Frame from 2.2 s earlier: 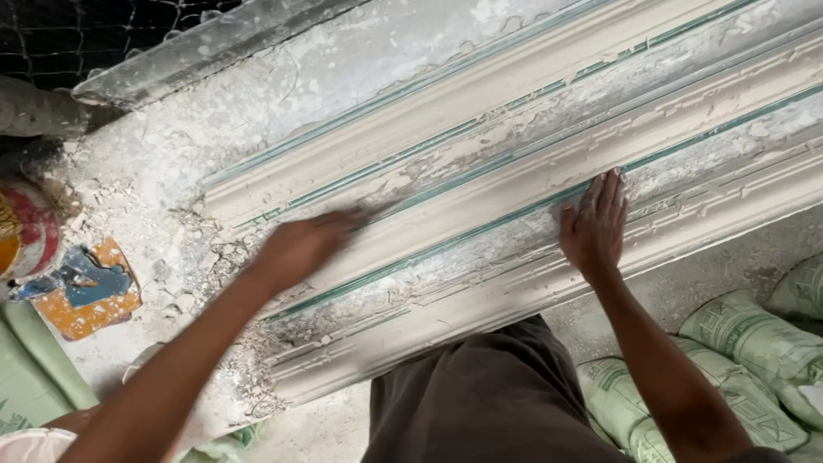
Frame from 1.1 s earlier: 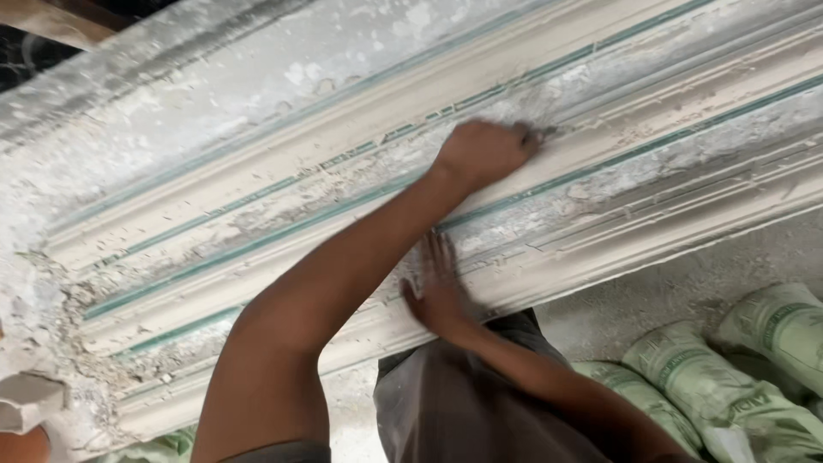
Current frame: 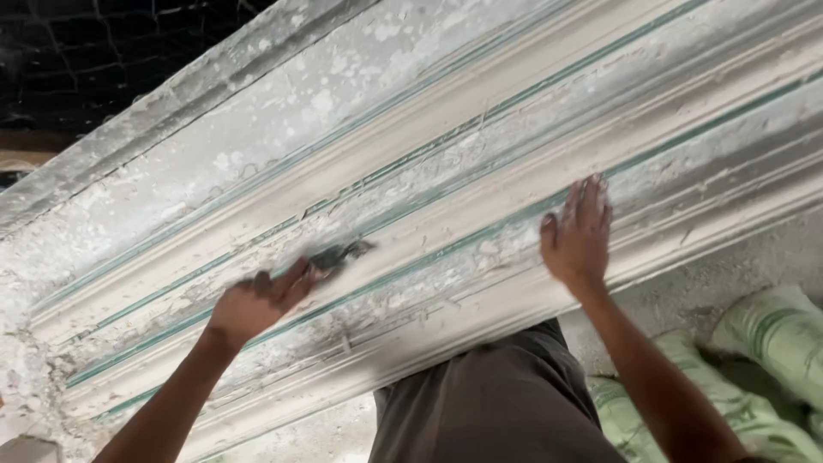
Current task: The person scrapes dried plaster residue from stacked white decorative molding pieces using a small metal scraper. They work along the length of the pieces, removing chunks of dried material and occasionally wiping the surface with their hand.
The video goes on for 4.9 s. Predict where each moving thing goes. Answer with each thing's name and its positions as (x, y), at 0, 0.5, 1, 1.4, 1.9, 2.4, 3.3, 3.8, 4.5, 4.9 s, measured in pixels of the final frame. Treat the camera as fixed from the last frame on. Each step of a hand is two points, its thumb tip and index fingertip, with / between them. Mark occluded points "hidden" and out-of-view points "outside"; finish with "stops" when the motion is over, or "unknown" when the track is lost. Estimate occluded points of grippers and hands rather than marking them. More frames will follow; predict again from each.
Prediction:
small metal scraper with purple handle: (329, 260) (603, 105) (644, 72) (570, 140) outside outside outside outside outside outside
left hand: (295, 278)/(316, 266) (573, 125)/(604, 116) (617, 103)/(626, 73) (537, 166)/(566, 146) outside outside outside outside outside outside
right hand: (545, 217)/(572, 184) (629, 198)/(648, 151) (784, 95)/outside (774, 105)/outside outside outside outside outside outside outside

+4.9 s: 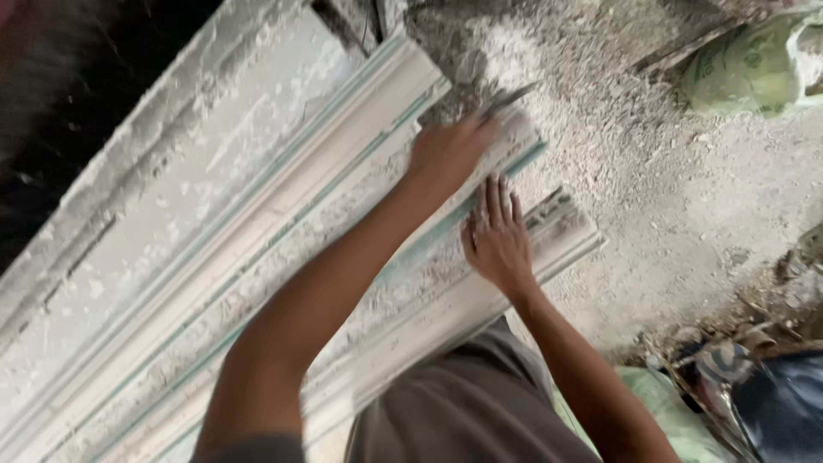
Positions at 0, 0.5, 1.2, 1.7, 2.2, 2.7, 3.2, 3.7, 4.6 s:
small metal scraper with purple handle: (495, 105) (491, 109) outside outside outside outside outside outside outside
left hand: (468, 141)/(487, 130) (473, 143)/(472, 102) outside outside outside outside outside outside outside
right hand: (465, 222)/(483, 182) (460, 216)/(477, 179) (345, 332)/(344, 320) outside outside outside outside outside outside

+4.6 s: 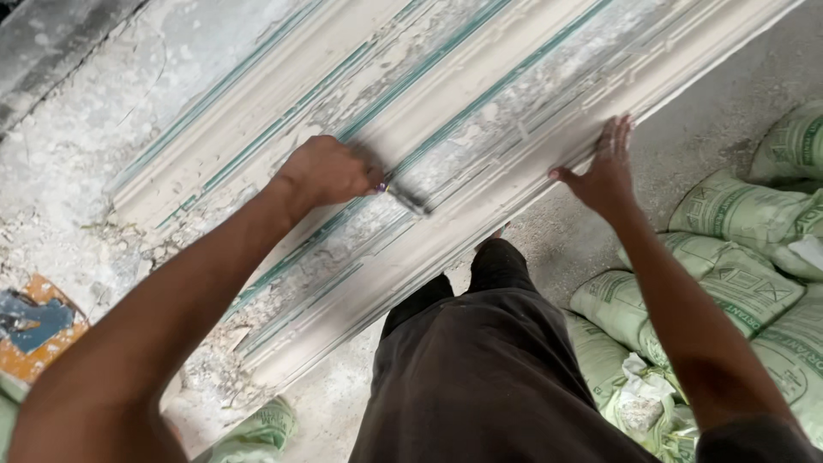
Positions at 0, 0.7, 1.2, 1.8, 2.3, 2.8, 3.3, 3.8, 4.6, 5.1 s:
small metal scraper with purple handle: (396, 193) (606, 51) (661, 8) outside outside outside outside outside (785, 170) (510, 280)
left hand: (372, 196)/(372, 177) (572, 71)/(580, 54) (634, 23)/(638, 0) outside outside outside outside outside outside/(773, 175) (545, 266)/(519, 278)
right hand: (548, 176)/(615, 125) (598, 152)/(646, 104) (688, 64)/(747, 27) outside outside outside outside outside outside/(794, 41) (495, 246)/(475, 248)

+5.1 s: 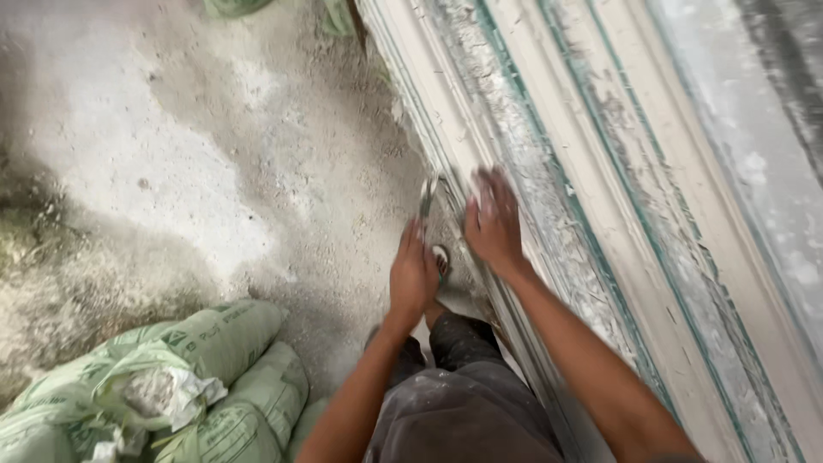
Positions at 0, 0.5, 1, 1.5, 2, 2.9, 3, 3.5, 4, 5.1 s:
small metal scraper with purple handle: (423, 212) (392, 84) outside (363, 100) (405, 92) (459, 213) (459, 206) (569, 444) outside outside
left hand: (430, 249)/(421, 223) (394, 125)/(393, 106) (357, 31)/(348, 13) (341, 104)/(346, 98) (369, 87)/(378, 97) (428, 206)/(441, 216) (433, 203)/(443, 213) (539, 427)/(546, 431) outside outside
right hand: (469, 199)/(470, 180) (459, 136)/(470, 111) (459, 137)/(468, 109) (458, 133)/(474, 109) (469, 190)/(489, 179) (461, 320)/(480, 334) (460, 309)/(473, 324) (531, 437)/(526, 426) outside outside

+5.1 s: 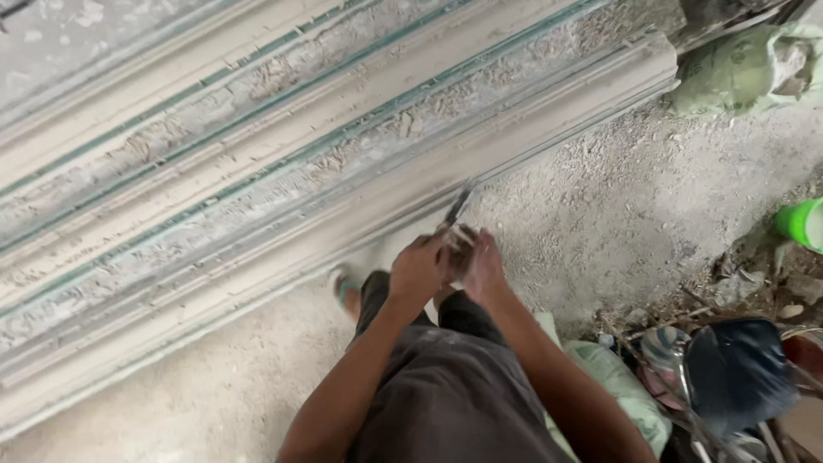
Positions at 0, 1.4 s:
small metal scraper with purple handle: (451, 216) (642, 117)
left hand: (445, 248)/(450, 240) (651, 147)/(639, 145)
right hand: (482, 227)/(461, 222) (685, 82)/(655, 85)

